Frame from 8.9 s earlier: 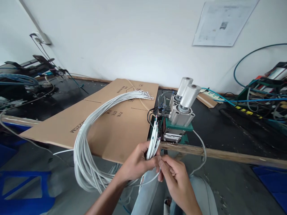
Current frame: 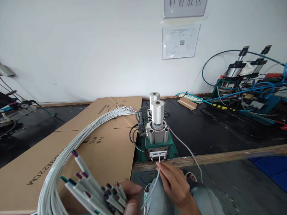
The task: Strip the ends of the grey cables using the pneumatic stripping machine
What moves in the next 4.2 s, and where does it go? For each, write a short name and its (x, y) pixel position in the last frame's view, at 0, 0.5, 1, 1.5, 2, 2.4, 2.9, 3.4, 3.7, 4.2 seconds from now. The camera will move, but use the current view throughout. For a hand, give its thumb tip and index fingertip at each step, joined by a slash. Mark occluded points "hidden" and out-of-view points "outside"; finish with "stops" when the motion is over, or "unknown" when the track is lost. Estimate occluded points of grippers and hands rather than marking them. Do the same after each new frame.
single grey cable: (156, 181) (162, 206) outside outside outside outside outside outside outside outside
right hand: (163, 171)/(158, 165) outside/(159, 207) unknown

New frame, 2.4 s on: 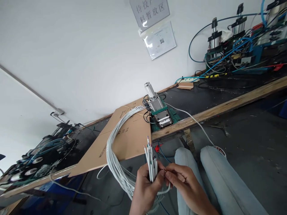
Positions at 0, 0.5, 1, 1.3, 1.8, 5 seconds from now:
bundle of grey cables: (110, 153) (113, 152) (114, 151) (114, 150) (114, 148) hidden
single grey cable: (168, 189) (172, 188) (168, 188) (169, 187) (170, 176) (164, 130)
left hand: (167, 168)/(165, 173) (168, 173)/(167, 181) (165, 167)/(164, 176) (167, 165)/(164, 176) (166, 159)/(165, 173) unknown
right hand: (165, 173)/(163, 183) (168, 174)/(171, 186) (167, 170)/(167, 181) (168, 169)/(168, 180) (172, 161)/(170, 171) (169, 125)/(164, 125)

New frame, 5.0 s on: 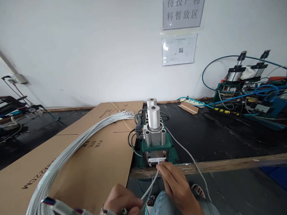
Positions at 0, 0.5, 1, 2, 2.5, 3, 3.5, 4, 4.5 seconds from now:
single grey cable: (154, 180) (161, 195) outside outside outside outside outside outside outside
right hand: (164, 173)/(155, 167) outside/(158, 197) outside outside outside outside outside outside outside

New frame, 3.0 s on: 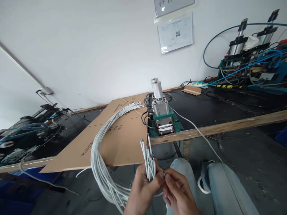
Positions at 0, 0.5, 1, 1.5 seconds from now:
single grey cable: (163, 191) (161, 190) (162, 197) (162, 197)

